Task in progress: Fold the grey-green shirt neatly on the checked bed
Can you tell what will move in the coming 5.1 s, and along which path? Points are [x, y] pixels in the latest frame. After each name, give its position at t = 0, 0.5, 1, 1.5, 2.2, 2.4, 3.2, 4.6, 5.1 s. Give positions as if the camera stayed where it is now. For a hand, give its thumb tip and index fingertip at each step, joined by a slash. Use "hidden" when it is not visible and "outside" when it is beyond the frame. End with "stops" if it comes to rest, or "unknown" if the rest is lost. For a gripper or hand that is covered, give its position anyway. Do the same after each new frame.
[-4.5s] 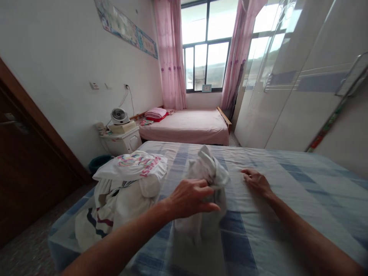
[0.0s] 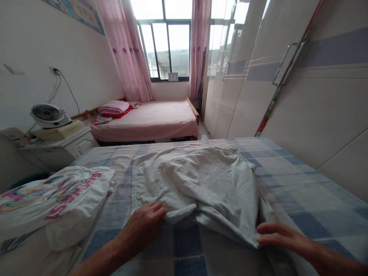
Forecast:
grey-green shirt with lace sleeves: [198, 188] [200, 193] [189, 189] [190, 183] [186, 187] [184, 188] [187, 187] stops
left hand: [158, 219]/[166, 219] [123, 186]/[132, 187] [147, 159]/[139, 157] [143, 150]/[142, 151] [144, 169]/[136, 173] [141, 182]/[136, 182] [148, 157]/[152, 153] [181, 155]/[181, 153] [160, 152]/[159, 147]

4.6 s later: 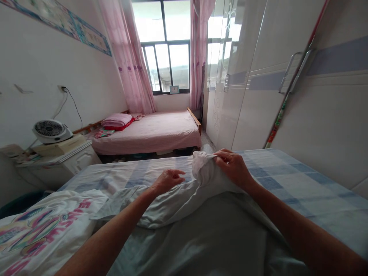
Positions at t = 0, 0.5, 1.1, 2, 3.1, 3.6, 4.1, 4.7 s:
grey-green shirt with lace sleeves: [198, 222] [197, 218] [193, 218] [201, 223] [204, 218] [199, 217] [196, 213] [194, 213]
left hand: [186, 176]/[185, 172] [160, 172]/[160, 166] [146, 180]/[144, 183] [165, 192]/[165, 181] [172, 182]/[174, 177] [166, 179]/[166, 171] [157, 175]/[158, 168] [148, 171]/[151, 166]
right hand: [217, 158]/[210, 159] [228, 149]/[229, 151] [231, 170]/[232, 173] [253, 188]/[257, 192] [249, 171]/[251, 176] [232, 171]/[228, 163] [218, 152]/[219, 155] [223, 157]/[223, 156]

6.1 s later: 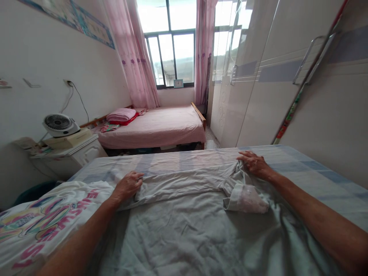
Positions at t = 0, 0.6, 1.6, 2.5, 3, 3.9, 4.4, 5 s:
grey-green shirt with lace sleeves: [198, 222] [196, 223] [199, 229] [204, 224] [204, 216] [209, 225] [209, 228] [200, 237]
left hand: [141, 178]/[144, 176] [133, 180]/[135, 181] [141, 177]/[141, 179] [166, 182]/[167, 175] [254, 206]/[257, 204] [206, 191]/[201, 175] [203, 195]/[207, 180] [227, 209]/[227, 208]
right hand: [249, 164]/[238, 159] [250, 163]/[255, 171] [251, 167]/[252, 170] [258, 163]/[251, 162] [253, 175]/[250, 175] [257, 175]/[248, 170] [252, 173]/[251, 176] [240, 174]/[240, 176]

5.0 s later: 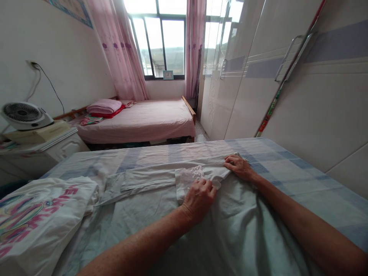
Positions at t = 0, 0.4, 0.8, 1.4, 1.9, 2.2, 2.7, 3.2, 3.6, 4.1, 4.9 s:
grey-green shirt with lace sleeves: [187, 222] [189, 221] [188, 210] [181, 257] [184, 237] [183, 208] [179, 196] [177, 197] [176, 196] [181, 197] [184, 199]
left hand: [212, 195]/[212, 194] [212, 193]/[211, 191] [193, 187]/[192, 173] [148, 233]/[151, 220] outside [120, 221]/[117, 226] [116, 213]/[117, 211] unknown
right hand: [225, 163]/[225, 166] [224, 161]/[221, 160] [218, 173]/[220, 163] [232, 201]/[227, 194] unknown

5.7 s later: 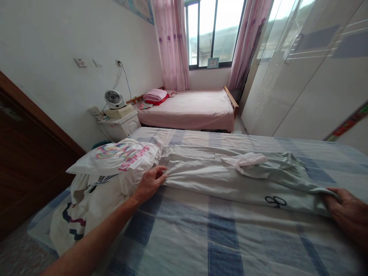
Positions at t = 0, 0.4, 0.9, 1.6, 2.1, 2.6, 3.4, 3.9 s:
grey-green shirt with lace sleeves: [224, 178] [226, 176] [217, 177] [221, 177] [222, 178] [222, 179] [220, 176] [218, 177]
left hand: [167, 175]/[167, 170] [169, 169]/[167, 164] [181, 173]/[184, 163] [235, 161]/[239, 164] [238, 152]/[239, 153] [234, 162]/[236, 163] [244, 153]/[238, 153] [240, 153]/[229, 154]
right hand: [321, 195]/[320, 191] [315, 196]/[315, 195] [307, 189]/[299, 183] [314, 185]/[308, 189] [290, 185]/[279, 181] [283, 190]/[266, 176] [295, 191]/[283, 183] [286, 189]/[279, 186]

